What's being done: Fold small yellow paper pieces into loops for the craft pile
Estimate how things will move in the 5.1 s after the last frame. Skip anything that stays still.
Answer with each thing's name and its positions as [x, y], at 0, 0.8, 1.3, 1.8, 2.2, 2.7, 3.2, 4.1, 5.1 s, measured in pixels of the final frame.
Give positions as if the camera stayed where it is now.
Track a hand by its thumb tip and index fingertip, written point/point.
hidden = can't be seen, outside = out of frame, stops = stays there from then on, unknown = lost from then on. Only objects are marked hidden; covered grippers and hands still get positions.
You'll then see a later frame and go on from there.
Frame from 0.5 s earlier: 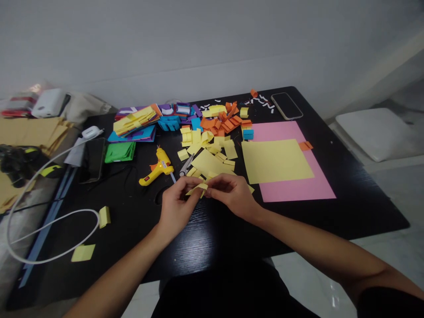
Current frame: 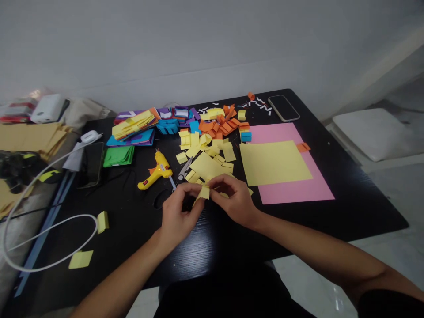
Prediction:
left hand: [200, 196]/[200, 189] [200, 189]/[203, 191] [205, 193]/[203, 191] [203, 191]/[203, 191] [200, 187]/[197, 190] stops

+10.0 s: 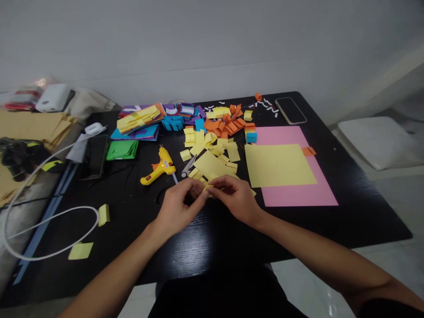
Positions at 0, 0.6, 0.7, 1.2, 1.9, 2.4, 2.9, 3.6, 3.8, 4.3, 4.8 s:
left hand: [206, 191]/[205, 192] [203, 188]/[205, 187] [204, 189]/[205, 187] [206, 189]/[206, 186] [205, 191]/[203, 183] [204, 189]/[201, 182] [204, 188]/[201, 180] [202, 189]/[202, 179] [203, 191]/[204, 181] [204, 194]/[208, 184] [202, 190]/[203, 182]
right hand: [207, 190]/[208, 187] [209, 186]/[208, 185] [209, 186]/[207, 184] [208, 188]/[207, 184] [208, 187]/[210, 185] [208, 188]/[210, 186] [209, 186]/[209, 179] [213, 182]/[210, 180] [214, 183]/[212, 182] [216, 185]/[214, 184] [215, 186]/[212, 179]

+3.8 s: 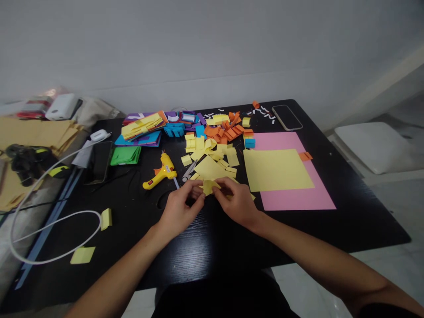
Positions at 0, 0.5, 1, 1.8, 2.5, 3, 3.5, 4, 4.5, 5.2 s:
left hand: [203, 195]/[205, 185] [205, 198]/[209, 188] [202, 193]/[204, 186] [204, 195]/[208, 188] [203, 195]/[206, 188] [204, 196]/[209, 191] [203, 196]/[207, 188] [203, 194]/[205, 187] [205, 194]/[206, 196] [205, 194]/[206, 196]
right hand: [214, 187]/[212, 186] [216, 189]/[215, 188] [215, 190]/[212, 183] [213, 191]/[209, 187] [214, 190]/[209, 184] [212, 191]/[211, 189] [213, 192]/[212, 193] [212, 192]/[213, 196] stops

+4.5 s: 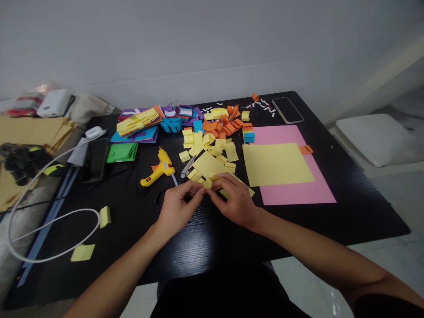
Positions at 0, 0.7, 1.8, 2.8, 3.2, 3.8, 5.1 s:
small yellow paper piece: [208, 184] [208, 185] [209, 184] [210, 191] [213, 194] [210, 196] [210, 196]
right hand: [211, 189]/[212, 192] [211, 190]/[210, 194] [211, 191]/[204, 191] [210, 194]/[203, 182] [210, 192]/[206, 187] stops

